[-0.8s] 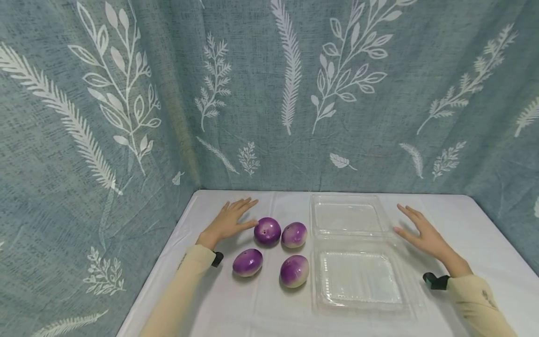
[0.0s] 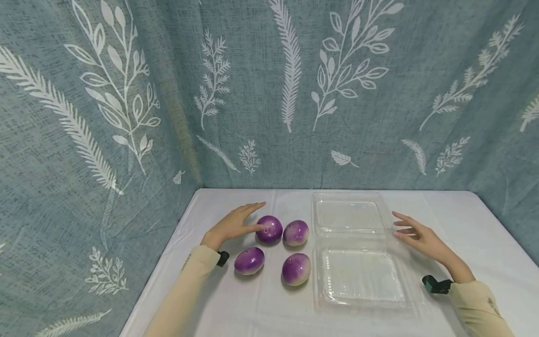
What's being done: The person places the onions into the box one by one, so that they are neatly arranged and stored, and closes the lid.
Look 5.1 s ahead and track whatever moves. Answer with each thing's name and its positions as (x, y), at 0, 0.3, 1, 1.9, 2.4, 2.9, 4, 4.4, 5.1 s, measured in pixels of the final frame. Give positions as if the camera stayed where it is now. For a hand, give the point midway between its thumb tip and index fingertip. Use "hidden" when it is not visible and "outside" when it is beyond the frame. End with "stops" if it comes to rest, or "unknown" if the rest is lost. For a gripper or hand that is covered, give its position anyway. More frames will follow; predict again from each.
round dark purple onion: (269, 230) (269, 230) (269, 230) (268, 230) (268, 230) (270, 227) (274, 222) (279, 220) (286, 218)
left hand: (255, 213) (257, 216) (258, 220) (258, 223) (258, 224) (259, 221) (263, 217) (267, 215) (275, 212)
right hand: (379, 222) (379, 225) (378, 231) (371, 230) stops

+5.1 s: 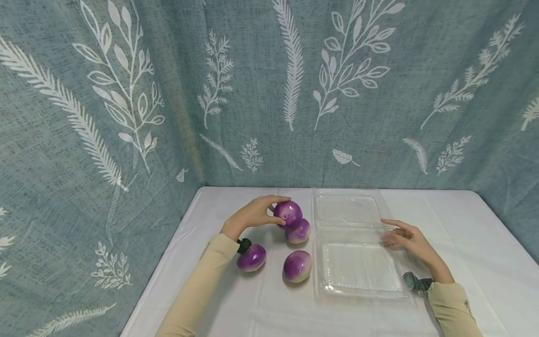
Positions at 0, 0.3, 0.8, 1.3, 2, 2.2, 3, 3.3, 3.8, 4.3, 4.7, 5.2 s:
round dark purple onion: (288, 215) (290, 214) (295, 213) (301, 214) (309, 214) (312, 215) (320, 219) (323, 222) (327, 226) (333, 231) (333, 234) (335, 238)
left hand: (276, 210) (279, 209) (284, 208) (290, 208) (298, 209) (301, 210) (308, 213) (311, 216) (316, 220) (320, 225) (322, 229) (324, 233)

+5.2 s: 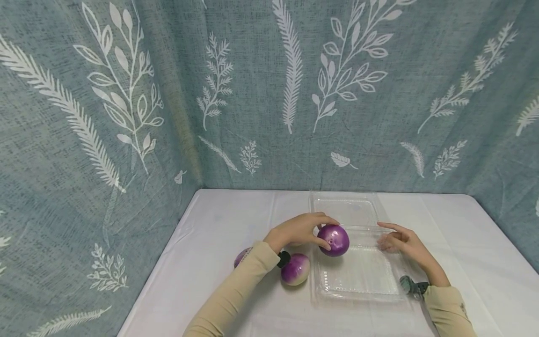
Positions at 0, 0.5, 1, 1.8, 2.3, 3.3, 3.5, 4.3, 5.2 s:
round dark purple onion: (334, 241) (334, 243) (334, 245) (334, 248) stops
left hand: (322, 235) (324, 238) (325, 239) (324, 242) (322, 243) (321, 242) (321, 241) (316, 235) (301, 229)

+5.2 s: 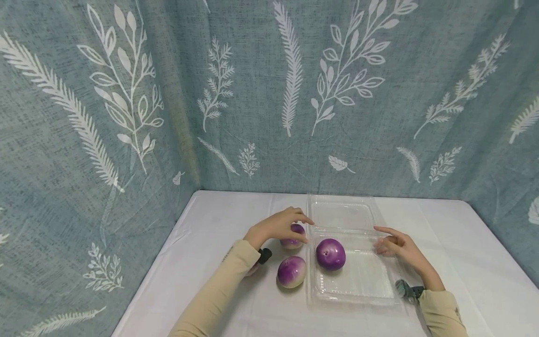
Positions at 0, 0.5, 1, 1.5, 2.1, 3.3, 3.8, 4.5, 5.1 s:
light purple and white onion: (293, 237) (293, 237) (293, 237) (293, 237) (293, 236) (294, 234) (296, 231) (299, 226) (303, 222)
left hand: (298, 231) (293, 230) (289, 230) (287, 231) (285, 233) (286, 232) (288, 229) (292, 224) (295, 221)

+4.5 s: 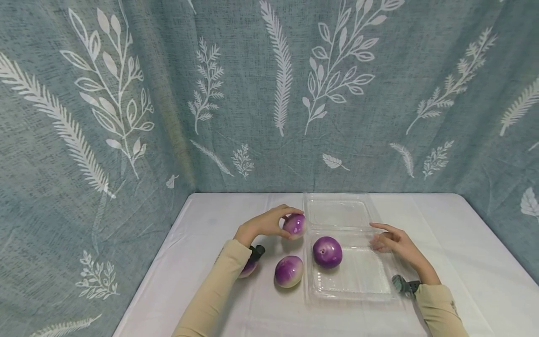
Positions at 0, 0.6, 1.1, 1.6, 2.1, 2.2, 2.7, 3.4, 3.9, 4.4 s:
light purple and white onion: (294, 226) (298, 222) (301, 220) (304, 219) (310, 218) (311, 218) (316, 219) (323, 221) (328, 222) (331, 222)
left hand: (286, 224) (290, 221) (292, 219) (296, 218) (302, 218) (303, 218) (307, 218) (313, 221) (318, 221) (322, 222)

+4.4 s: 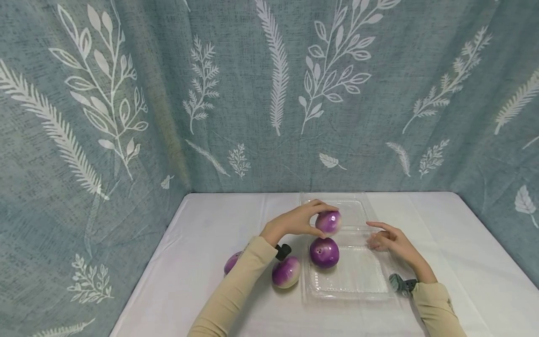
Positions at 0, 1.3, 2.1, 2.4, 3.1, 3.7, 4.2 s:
light purple and white onion: (328, 222) (338, 225) (345, 229) (347, 230) (350, 234) (354, 239) (354, 241)
left hand: (319, 222) (328, 224) (335, 227) (336, 229) (339, 231) (343, 236) (343, 238)

